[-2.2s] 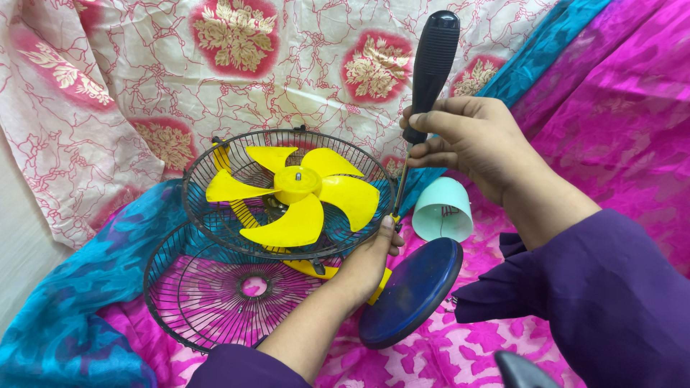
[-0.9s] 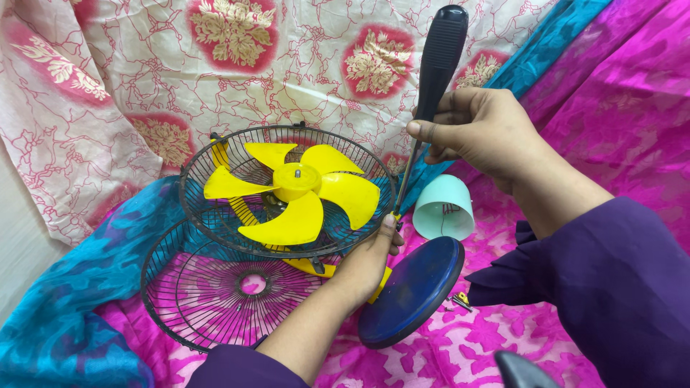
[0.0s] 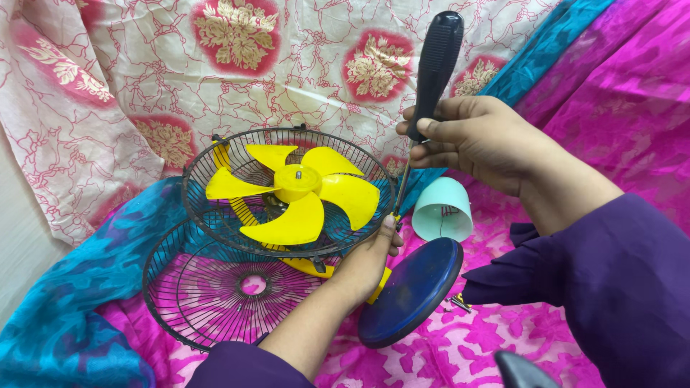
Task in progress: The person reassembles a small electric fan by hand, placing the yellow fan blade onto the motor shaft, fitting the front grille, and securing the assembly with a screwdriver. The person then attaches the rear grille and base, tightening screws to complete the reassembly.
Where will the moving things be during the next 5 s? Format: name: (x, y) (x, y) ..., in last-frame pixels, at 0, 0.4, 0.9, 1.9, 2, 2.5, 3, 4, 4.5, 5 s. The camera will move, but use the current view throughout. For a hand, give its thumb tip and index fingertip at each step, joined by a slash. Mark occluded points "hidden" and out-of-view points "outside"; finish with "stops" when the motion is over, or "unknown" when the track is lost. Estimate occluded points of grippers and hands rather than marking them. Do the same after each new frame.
black-handled screwdriver: (423, 113) (414, 109) (424, 110) (463, 122) (460, 122) (444, 117) (453, 120) (425, 114) (434, 115) (427, 113)
right hand: (423, 123)/(411, 120) (405, 129)/(405, 119) (405, 122)/(420, 124) (447, 126)/(447, 119) (445, 125)/(447, 117) (424, 125)/(428, 117) (437, 126)/(437, 120) (420, 119)/(418, 114) (419, 128)/(413, 124) (411, 133)/(417, 119)

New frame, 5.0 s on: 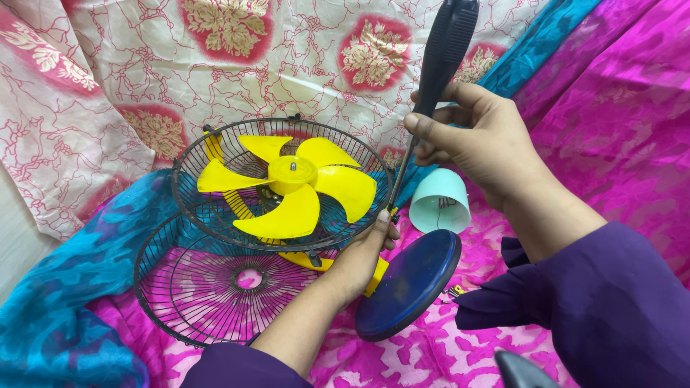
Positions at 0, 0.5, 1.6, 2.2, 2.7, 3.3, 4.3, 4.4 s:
black-handled screwdriver: (426, 101) (423, 102) (434, 104) (422, 100) (422, 99) (409, 100) (426, 100) (427, 99)
right hand: (409, 123)/(415, 108) (416, 116)/(424, 106) (413, 123)/(424, 102) (400, 120)/(408, 100) (415, 109)/(406, 101) (414, 107)/(408, 103) (417, 105)/(410, 98) (417, 102)/(410, 100)

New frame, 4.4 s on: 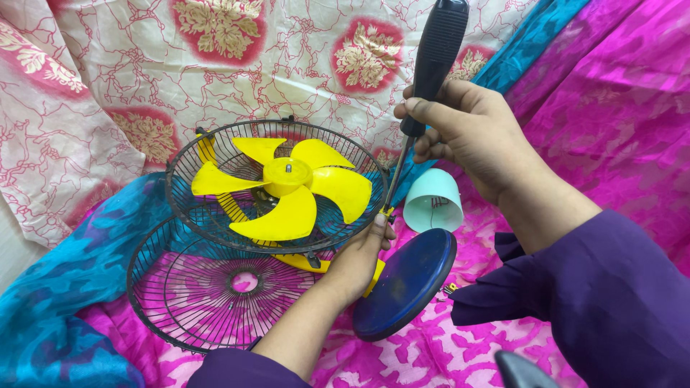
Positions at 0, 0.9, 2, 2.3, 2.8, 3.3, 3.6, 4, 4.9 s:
right hand: (412, 105)/(404, 103) (410, 113)/(417, 83) (406, 114)/(402, 100) (386, 124)/(395, 115) (396, 119)/(405, 105) (400, 118)/(407, 101) (409, 120)/(403, 96) (402, 116)/(404, 101) (403, 113)/(406, 103)

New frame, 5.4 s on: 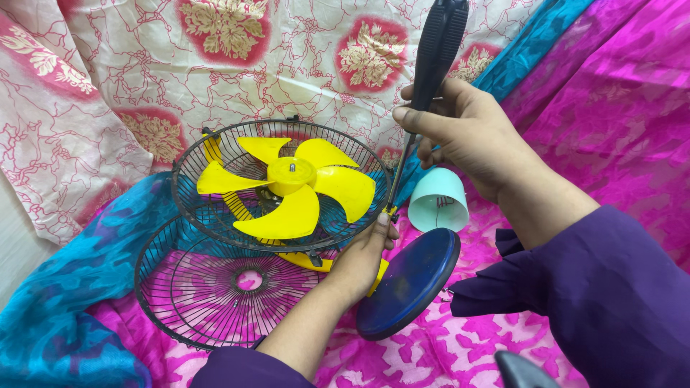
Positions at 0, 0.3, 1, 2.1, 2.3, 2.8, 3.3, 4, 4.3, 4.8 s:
black-handled screwdriver: (420, 101) (420, 101) (414, 103) (436, 107) (456, 121) (475, 129) (476, 123) (452, 111) stops
right hand: (400, 116)/(406, 103) (399, 119)/(405, 104) (401, 118)/(404, 108) (417, 113)/(427, 104) (444, 115)/(448, 109) (467, 121)/(471, 115) (463, 117)/(472, 107) (438, 109)/(454, 88) (426, 118)/(442, 93) (427, 119)/(443, 94)

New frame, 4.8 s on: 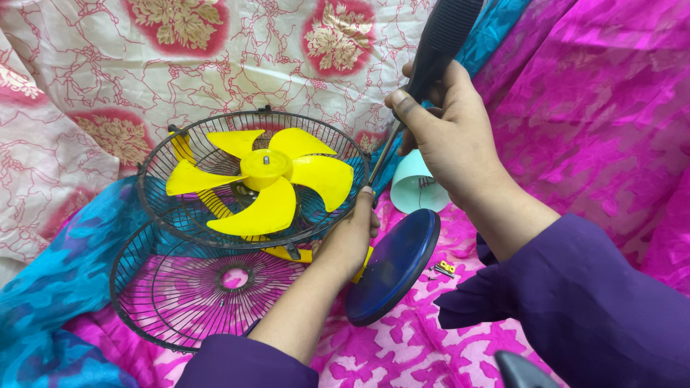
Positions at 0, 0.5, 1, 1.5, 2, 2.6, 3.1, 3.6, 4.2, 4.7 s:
black-handled screwdriver: (416, 86) (407, 85) (383, 87) (404, 95) (416, 100) (400, 104) (401, 108) (403, 101) (418, 102) (412, 93)
right hand: (395, 96)/(409, 67) (385, 93)/(401, 62) (364, 99)/(386, 65) (382, 105)/(407, 68) (397, 104)/(422, 71) (378, 104)/(415, 58) (380, 110)/(410, 75) (384, 104)/(413, 67) (415, 83)/(419, 73) (404, 75)/(408, 71)

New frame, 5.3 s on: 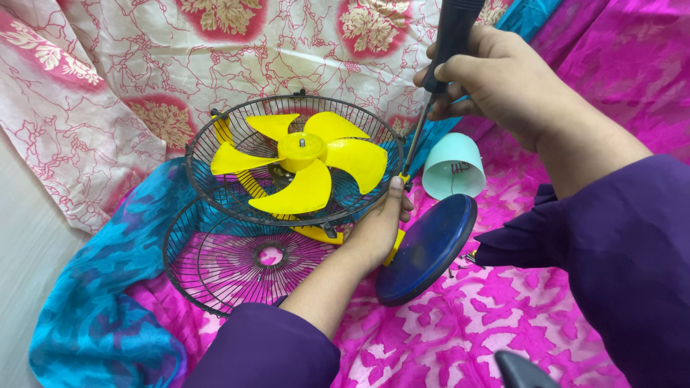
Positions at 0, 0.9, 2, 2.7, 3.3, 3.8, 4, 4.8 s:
black-handled screwdriver: (441, 67) (430, 65) (431, 60) (453, 54) (499, 238) (514, 251) (509, 255) (509, 255)
left hand: (394, 180)/(409, 211) (386, 175)/(396, 188) (397, 171)/(380, 186) (398, 174)/(381, 187) (394, 172)/(377, 186) (392, 176)/(378, 188) stops
right hand: (442, 70)/(428, 57) (411, 78)/(420, 63) (411, 65)/(423, 49) (432, 50)/(440, 52) (476, 232)/(480, 217) (499, 248)/(503, 222) (489, 242)/(481, 220) (469, 218)/(459, 212)

